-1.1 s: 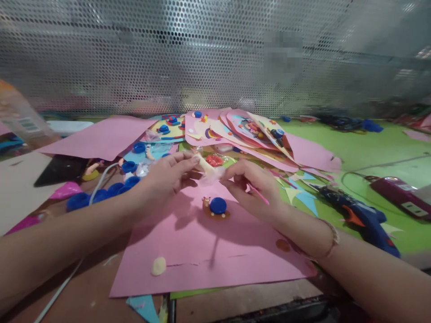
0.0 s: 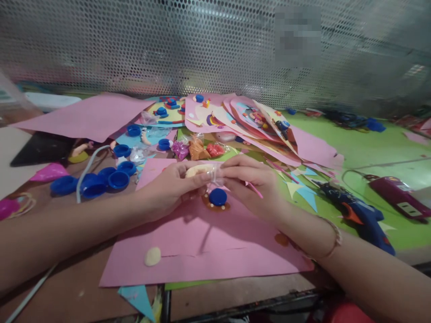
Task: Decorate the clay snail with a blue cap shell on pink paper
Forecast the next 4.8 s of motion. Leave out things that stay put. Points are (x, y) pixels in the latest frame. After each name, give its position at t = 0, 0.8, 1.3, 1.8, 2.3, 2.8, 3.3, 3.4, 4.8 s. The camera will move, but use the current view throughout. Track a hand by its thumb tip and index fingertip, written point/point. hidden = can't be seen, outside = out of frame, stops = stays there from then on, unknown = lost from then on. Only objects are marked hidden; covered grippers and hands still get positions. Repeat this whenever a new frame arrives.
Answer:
cream clay in clear plastic bag: (203, 173) (201, 170) (204, 177) (195, 161) stops
pink plastic sculpting tool: (253, 188) (241, 189) (236, 201) (255, 171) (248, 172) (246, 174) (238, 175) (239, 174) (239, 171)
pink paper sheet with clay dots: (207, 229) (207, 229) (207, 229) (207, 229) (207, 229) (210, 221) (201, 211) stops
clay snail with blue cap shell: (217, 198) (217, 198) (217, 198) (217, 198) (217, 198) (221, 196) (210, 187) stops
left hand: (224, 175)/(212, 184) (213, 168)/(207, 179) (218, 178)/(213, 173) (196, 164)/(198, 141) (213, 230)/(227, 222) (214, 226)/(227, 213) (210, 216)/(219, 202) stops
right hand: (221, 177)/(213, 182) (232, 185)/(208, 189) (224, 194)/(211, 197) (260, 141)/(243, 182) (232, 189)/(239, 188) (235, 186)/(237, 191) (232, 183)/(226, 185) (231, 182)/(225, 184) (228, 181)/(224, 183)

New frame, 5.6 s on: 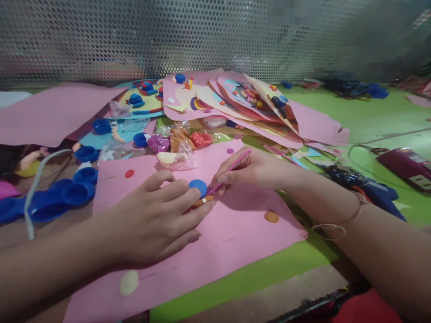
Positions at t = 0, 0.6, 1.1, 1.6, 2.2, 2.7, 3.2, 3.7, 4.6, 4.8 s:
left hand: (200, 228)/(214, 205) (199, 227)/(213, 204) (199, 229)/(213, 205) (199, 227)/(209, 196) (198, 228)/(210, 200) (199, 226)/(210, 199) (198, 225)/(206, 196) (198, 225)/(201, 208) (200, 228)/(199, 208) (199, 227)/(195, 211)
right hand: (212, 187)/(211, 192) (215, 186)/(212, 190) (216, 183)/(213, 185) (225, 187)/(222, 194) (223, 196)/(216, 193) (224, 198)/(217, 195) (224, 196)/(217, 194) stops

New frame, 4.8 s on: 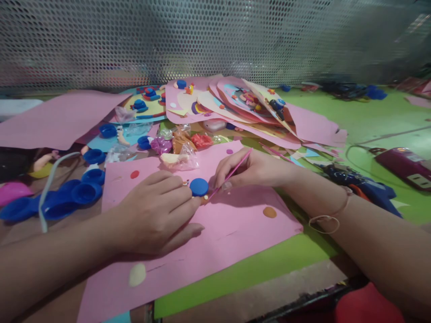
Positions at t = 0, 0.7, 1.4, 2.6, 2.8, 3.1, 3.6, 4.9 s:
pink plastic sculpting tool: (229, 176) (229, 173) (231, 177) (236, 161) (236, 161) (237, 157) (231, 157) (217, 172)
pink paper sheet with clay dots: (193, 218) (193, 218) (193, 218) (193, 218) (193, 218) (193, 218) (191, 231) (194, 232)
left hand: (201, 223)/(197, 209) (199, 224)/(208, 207) (199, 224)/(207, 208) (199, 221)/(210, 201) (199, 220)/(210, 202) (196, 234)/(208, 223) (190, 252)/(187, 246) (174, 184)/(181, 193)
right hand: (223, 193)/(217, 192) (220, 188)/(208, 187) (223, 193)/(212, 191) (222, 174)/(215, 178) (221, 175)/(215, 178) (221, 169)/(216, 171) (223, 163)/(217, 171) (204, 173)/(201, 183)

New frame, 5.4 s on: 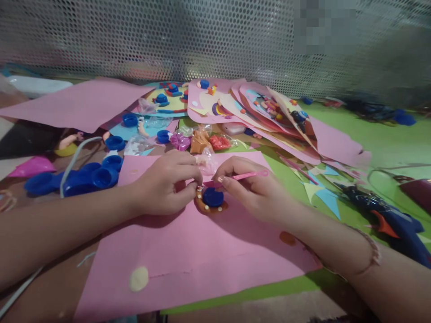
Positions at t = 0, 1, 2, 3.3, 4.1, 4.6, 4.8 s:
pink plastic sculpting tool: (236, 179) (236, 181) (245, 168) (249, 164) (247, 150) (240, 157) (244, 156)
left hand: (194, 179)/(197, 190) (195, 180)/(198, 189) (196, 182)/(202, 190) (189, 166)/(201, 171) (200, 163)/(202, 163) (202, 167)/(208, 164) (202, 169)/(210, 156)
right hand: (220, 177)/(219, 188) (217, 179)/(217, 189) (231, 166)/(230, 175) (235, 161)/(234, 171) (240, 154)/(230, 162) (217, 168)/(225, 176) (220, 166)/(232, 178)

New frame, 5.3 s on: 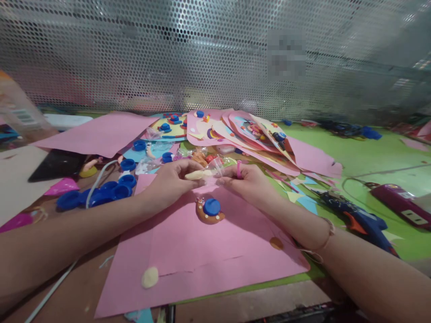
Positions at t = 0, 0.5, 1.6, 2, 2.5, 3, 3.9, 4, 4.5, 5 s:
cream clay in clear plastic bag: (204, 174) (210, 178) (203, 195) (203, 198) (205, 203) stops
pink plastic sculpting tool: (238, 170) (236, 177) (238, 181) (240, 181) (236, 184) (237, 188) (235, 186) (235, 184) stops
left hand: (206, 182)/(203, 175) (214, 179)/(209, 180) (209, 180)/(207, 187) (213, 181)/(207, 189) (214, 185)/(211, 195) (211, 186)/(207, 197) (216, 185)/(211, 196) (214, 183)/(209, 198) (208, 184)/(204, 200) (210, 182)/(206, 197)
right hand: (216, 181)/(218, 184) (216, 183)/(230, 192) (216, 188)/(222, 196) (217, 189)/(224, 197) (215, 190)/(224, 200) (215, 192)/(222, 203) (219, 194)/(224, 199) stops

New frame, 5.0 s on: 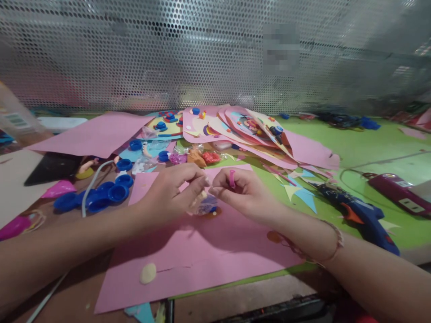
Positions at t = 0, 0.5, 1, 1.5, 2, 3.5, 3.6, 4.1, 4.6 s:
cream clay in clear plastic bag: (203, 200) (206, 204) (205, 204) (205, 205) (216, 163) (232, 159) stops
pink plastic sculpting tool: (232, 179) (235, 191) (237, 189) (245, 193) (263, 161) (217, 195) (219, 198) (225, 186) (228, 186)
red clay in clear plastic bag: (211, 157) (211, 157) (211, 157) (211, 157) (211, 157) (197, 166) (197, 167) (191, 174) (200, 181)
left hand: (205, 179)/(201, 194) (207, 191)/(206, 204) (200, 183)/(196, 200) (205, 188)/(198, 203) (193, 159)/(201, 160) (192, 173)/(195, 172) (192, 171)/(196, 172) (186, 175)/(190, 178) (193, 180)/(200, 185)
right hand: (213, 191)/(221, 198) (215, 195)/(223, 206) (215, 193)/(222, 202) (218, 191)/(219, 204) (235, 159)/(244, 174) (220, 181)/(203, 180) (221, 182)/(204, 183) (228, 177)/(204, 172) (217, 181)/(208, 181)

